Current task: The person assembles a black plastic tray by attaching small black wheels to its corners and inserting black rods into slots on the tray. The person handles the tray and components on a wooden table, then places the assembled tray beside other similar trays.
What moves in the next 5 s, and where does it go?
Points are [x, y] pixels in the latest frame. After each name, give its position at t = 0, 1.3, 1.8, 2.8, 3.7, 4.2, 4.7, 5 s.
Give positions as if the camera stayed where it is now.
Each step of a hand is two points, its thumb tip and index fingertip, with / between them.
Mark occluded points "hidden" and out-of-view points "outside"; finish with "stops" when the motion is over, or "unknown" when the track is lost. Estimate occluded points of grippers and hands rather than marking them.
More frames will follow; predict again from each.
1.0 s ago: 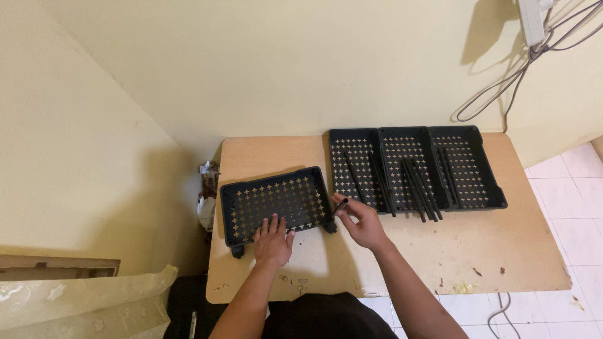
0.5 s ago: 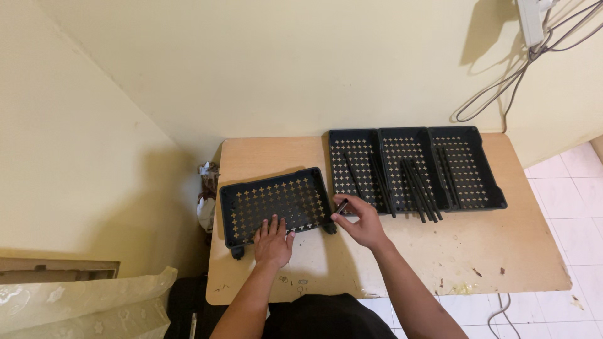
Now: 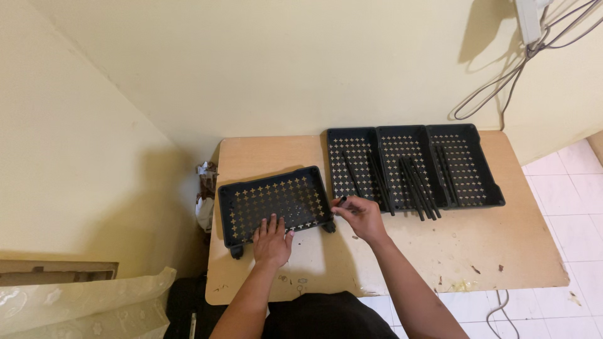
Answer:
black rod: [351, 174] [351, 174] [351, 174] [359, 174] [359, 168] [382, 136] [200, 206] [146, 213]
left hand: [291, 231]/[280, 218] [291, 230]/[280, 218] [292, 231]/[281, 218] [294, 230]/[282, 218] [279, 263]/[267, 251] [297, 200]/[291, 185] [222, 183]/[221, 166] [173, 191]/[172, 183]
right hand: [336, 210]/[339, 212] [305, 199]/[311, 169] [299, 206]/[310, 179] [359, 203]/[365, 199] [355, 195]/[362, 188] [375, 160]/[373, 148] [290, 214]/[292, 201] [262, 215]/[261, 201]

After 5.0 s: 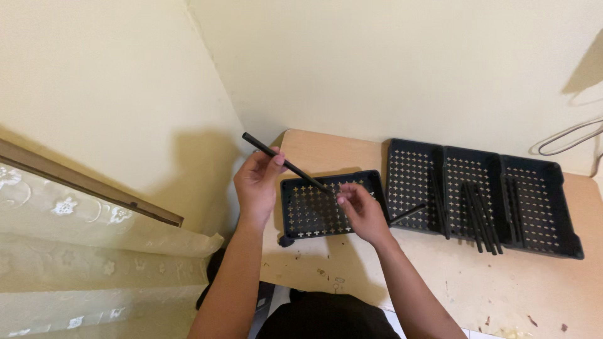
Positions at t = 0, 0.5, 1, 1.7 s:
black rod: [287, 164] [268, 171] [274, 170] [276, 168]
left hand: [279, 158]/[277, 152] [268, 170]/[264, 164] [275, 171]/[269, 167] [275, 169]/[270, 165]
right hand: [340, 201]/[341, 188] [330, 233]/[336, 218] stops

